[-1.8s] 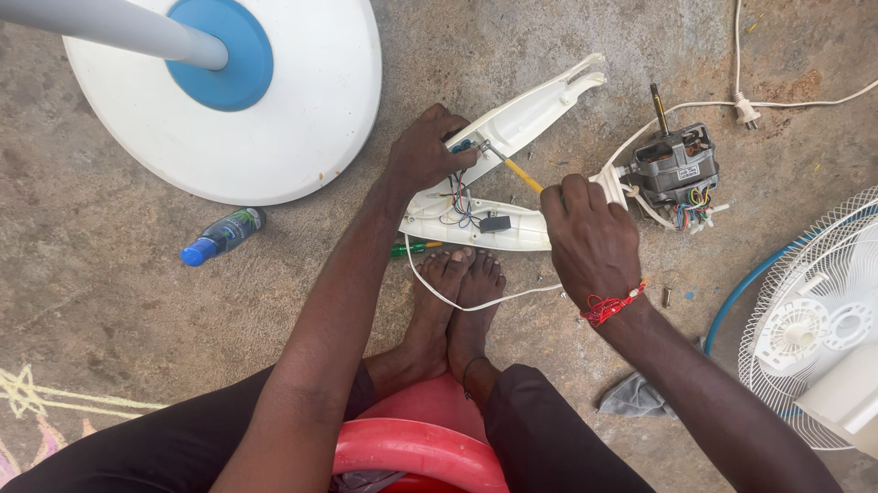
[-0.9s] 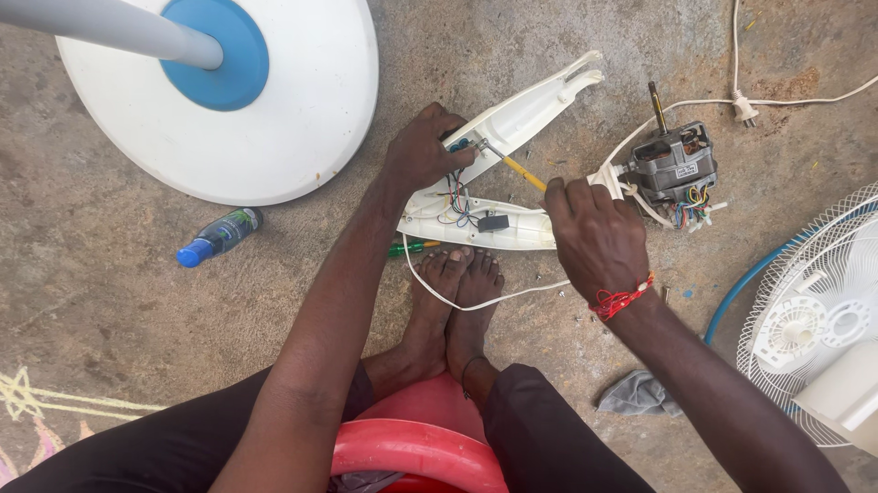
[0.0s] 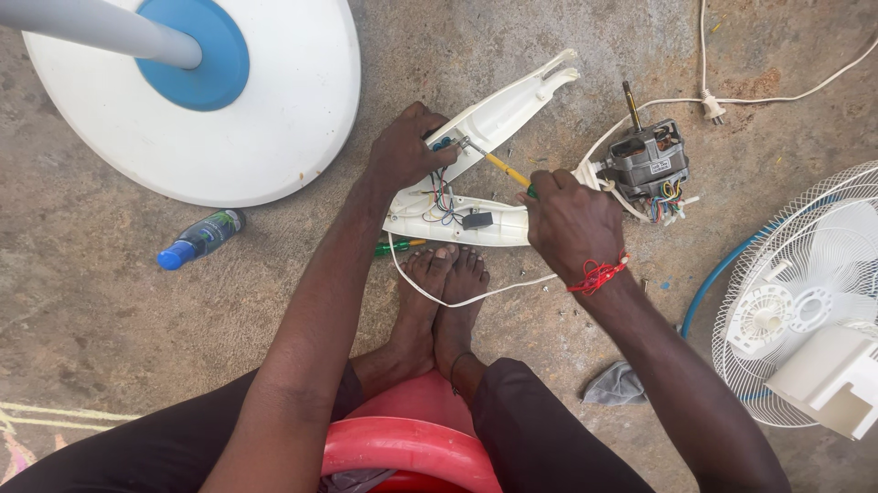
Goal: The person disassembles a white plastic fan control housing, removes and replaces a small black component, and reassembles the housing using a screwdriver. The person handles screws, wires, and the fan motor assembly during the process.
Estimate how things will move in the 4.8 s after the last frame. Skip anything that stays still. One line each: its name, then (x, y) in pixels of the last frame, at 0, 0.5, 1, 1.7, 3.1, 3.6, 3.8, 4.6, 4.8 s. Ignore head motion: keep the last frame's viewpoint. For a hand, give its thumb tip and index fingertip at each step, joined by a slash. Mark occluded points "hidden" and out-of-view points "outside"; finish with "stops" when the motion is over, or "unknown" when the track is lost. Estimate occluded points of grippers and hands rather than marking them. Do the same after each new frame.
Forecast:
yellow and green screwdriver: (513, 174) (601, 198) (579, 277) (615, 282) (509, 178) (502, 172) (531, 166) (447, 166) (450, 162)
right hand: (524, 196)/(543, 195) (598, 234)/(615, 223) (560, 295)/(569, 290) (574, 297)/(584, 290) (498, 203)/(510, 199) (491, 196)/(502, 193) (500, 194)/(508, 184) (423, 197)/(427, 188) (424, 193)/(428, 185)

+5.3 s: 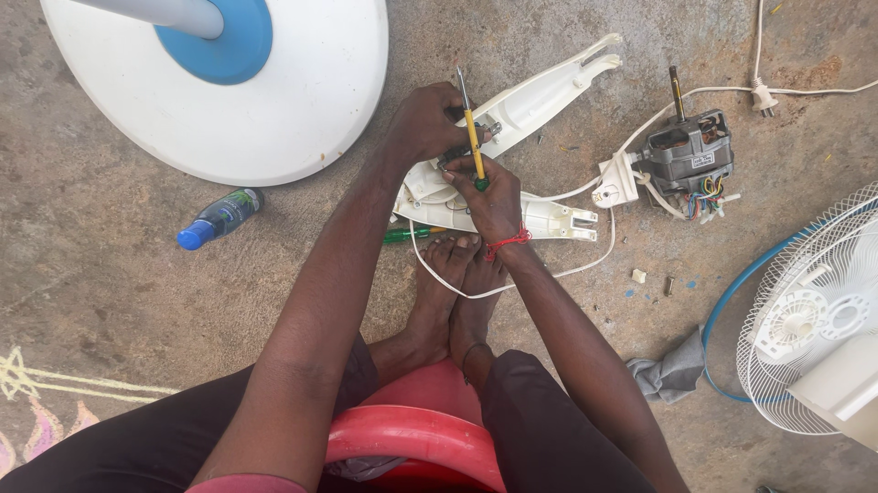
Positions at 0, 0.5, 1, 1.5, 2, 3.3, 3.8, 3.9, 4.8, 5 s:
yellow and green screwdriver: (475, 145) (474, 144) (476, 143) (477, 141) (512, 157) (463, 152) (453, 148) (456, 150) (469, 143) (468, 140)
right hand: (448, 176)/(450, 170) (446, 175)/(448, 169) (446, 172)/(451, 168) (449, 175)/(457, 166) (478, 183)/(486, 172) (448, 179)/(456, 169) (445, 174)/(454, 169) (446, 174)/(455, 170) (454, 171)/(456, 165) (453, 171)/(456, 165)

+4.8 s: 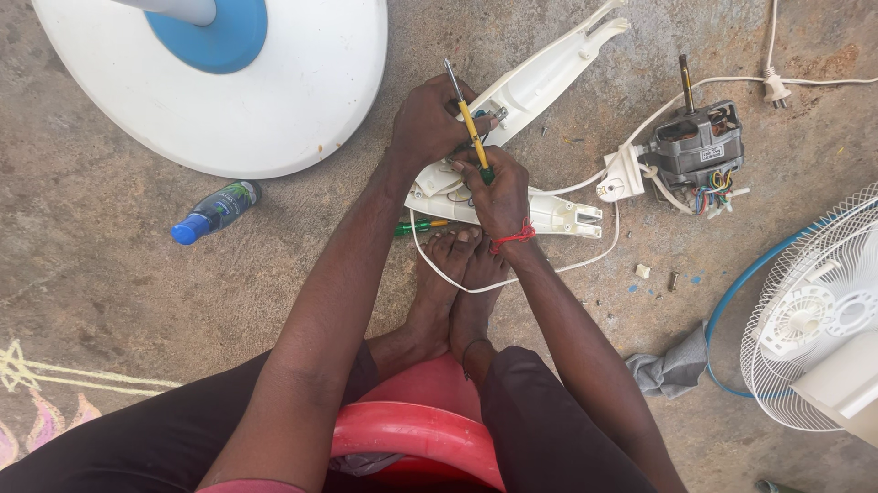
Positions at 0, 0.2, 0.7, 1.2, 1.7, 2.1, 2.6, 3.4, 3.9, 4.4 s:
yellow and green screwdriver: (475, 137) (473, 134) (477, 133) (464, 133) (469, 129) (487, 129) (504, 205) (494, 197) stops
white housing half with switch block: (532, 88) (532, 88) (534, 89) (535, 91) (531, 91) (530, 92) (524, 91) (525, 90) (525, 89) (525, 114)
left hand: (495, 127)/(473, 108) (494, 128)/(473, 111) (496, 128)/(474, 108) (495, 130)/(478, 106) (494, 128)/(472, 106) (488, 127)/(473, 107) (490, 127)/(473, 107) (491, 128)/(473, 108) (491, 128)/(472, 106) (437, 110)/(456, 86)
right hand: (459, 166)/(461, 160) (457, 165)/(460, 159) (456, 164)/(461, 160) (448, 162)/(458, 158) (451, 159)/(454, 158) (487, 151)/(476, 159) (523, 233)/(521, 205) (513, 225)/(512, 198) stops

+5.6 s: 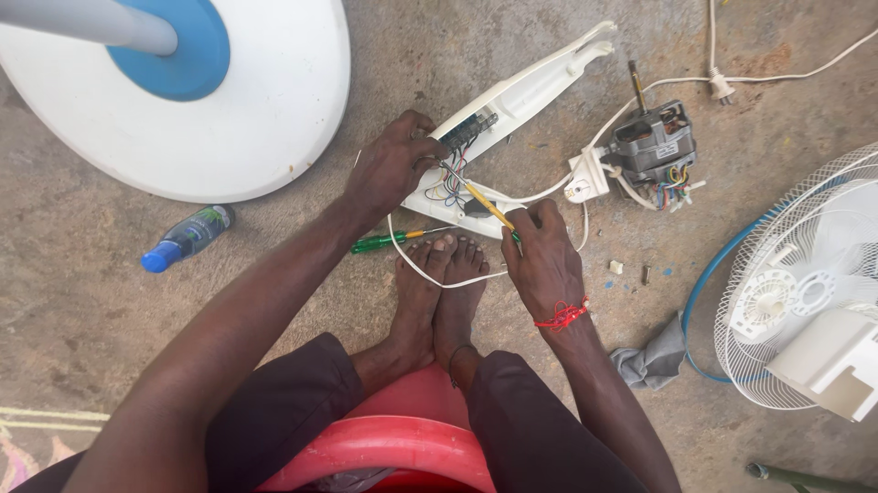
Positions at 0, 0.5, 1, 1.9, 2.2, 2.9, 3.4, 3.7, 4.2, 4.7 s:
left hand: (435, 169)/(444, 158) (442, 159)/(451, 147) (442, 158)/(453, 143) (451, 163)/(450, 156) (441, 169)/(448, 119) (432, 162)/(428, 131) (423, 158)/(426, 129) stops
right hand: (506, 233)/(511, 216) (511, 216)/(516, 210) (499, 225)/(508, 215) (503, 260)/(517, 221) (512, 259)/(519, 225) (500, 247)/(518, 240) (494, 249)/(513, 248) (499, 245)/(515, 242) (508, 240)/(518, 240) (506, 238)/(519, 240)

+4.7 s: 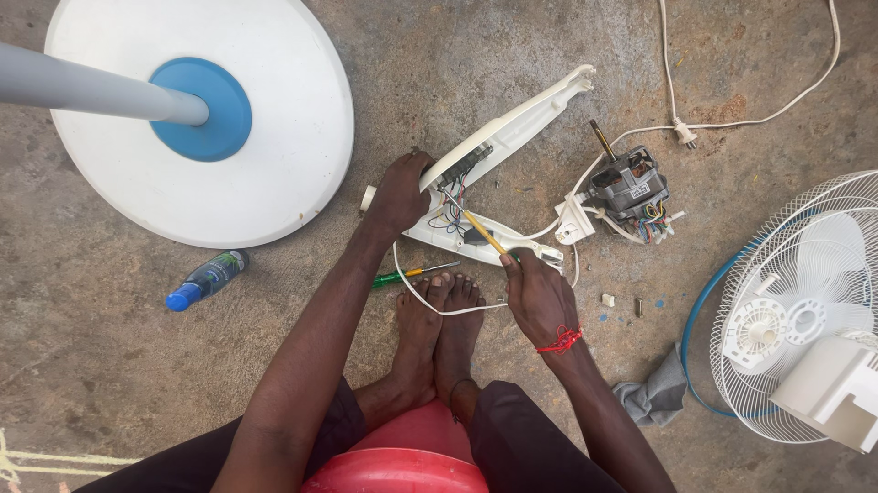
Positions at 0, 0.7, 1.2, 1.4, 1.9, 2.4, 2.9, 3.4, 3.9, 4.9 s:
right hand: (503, 262)/(515, 264) (497, 266)/(513, 264) (494, 266)/(510, 261) (503, 260)/(512, 251) (502, 259)/(516, 257) (488, 263)/(508, 259) (486, 262)/(508, 255) (492, 250)/(493, 263) (491, 253)/(490, 264) (486, 264)/(505, 258)

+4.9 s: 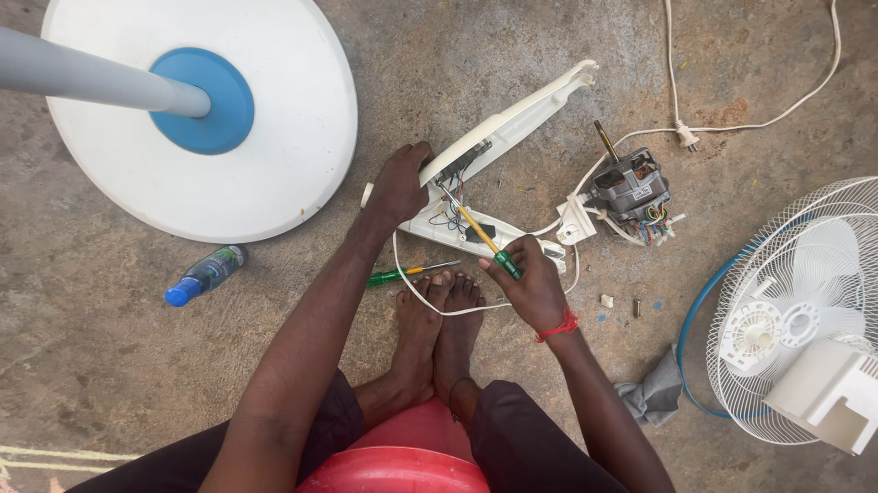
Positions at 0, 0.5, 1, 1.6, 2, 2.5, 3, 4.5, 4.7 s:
yellow and green screwdriver: (481, 234) (484, 229) (481, 230) (481, 229) (482, 230) (480, 232) (483, 228) (487, 256) (540, 308)
right hand: (486, 263)/(506, 257) (494, 250)/(513, 258) (491, 260)/(507, 247) (491, 260)/(507, 251) (492, 256)/(502, 253) (484, 266)/(504, 250) (495, 259)/(509, 239) (499, 286)/(507, 279) (531, 327)/(534, 327)

